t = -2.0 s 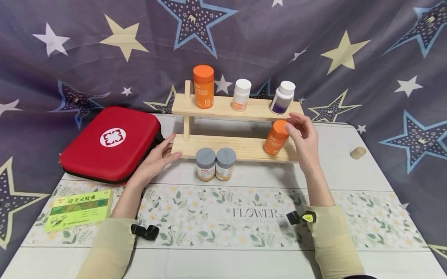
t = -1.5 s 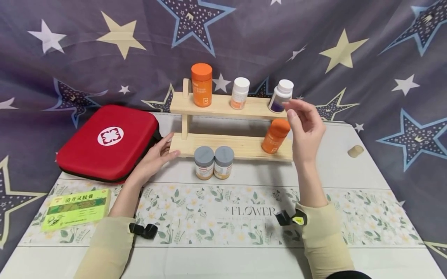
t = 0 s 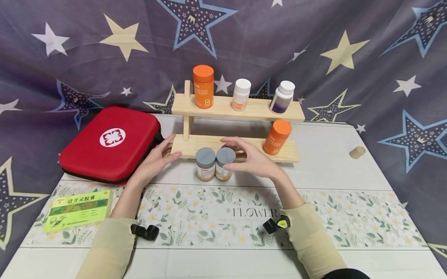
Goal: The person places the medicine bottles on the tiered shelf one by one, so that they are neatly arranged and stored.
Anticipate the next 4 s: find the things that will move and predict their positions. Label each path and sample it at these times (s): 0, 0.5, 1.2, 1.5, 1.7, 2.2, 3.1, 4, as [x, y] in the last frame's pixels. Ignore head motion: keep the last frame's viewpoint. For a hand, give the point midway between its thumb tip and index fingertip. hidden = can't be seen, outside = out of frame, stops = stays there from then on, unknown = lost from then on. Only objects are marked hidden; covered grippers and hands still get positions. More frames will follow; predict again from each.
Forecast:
gray-capped bottle with white and yellow label: [224, 164] [225, 164] [225, 164] [227, 163] [228, 162] [231, 157] [239, 141] [242, 136]
right hand: [219, 153] [218, 160] [218, 160] [220, 158] [221, 156] [225, 149] [235, 131] [238, 127]

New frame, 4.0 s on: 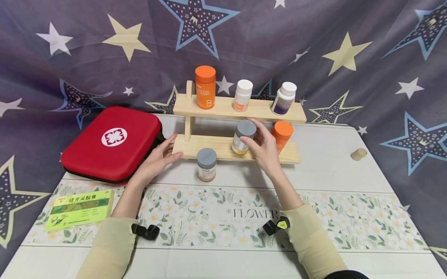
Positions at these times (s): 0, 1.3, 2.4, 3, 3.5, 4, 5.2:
gray-capped bottle with white and orange label: [207, 164] [207, 164] [207, 164] [207, 164] [207, 164] [206, 165] [201, 152]
right hand: [240, 128] [239, 128] [246, 118] [215, 133] [201, 145] [197, 157] [192, 144]

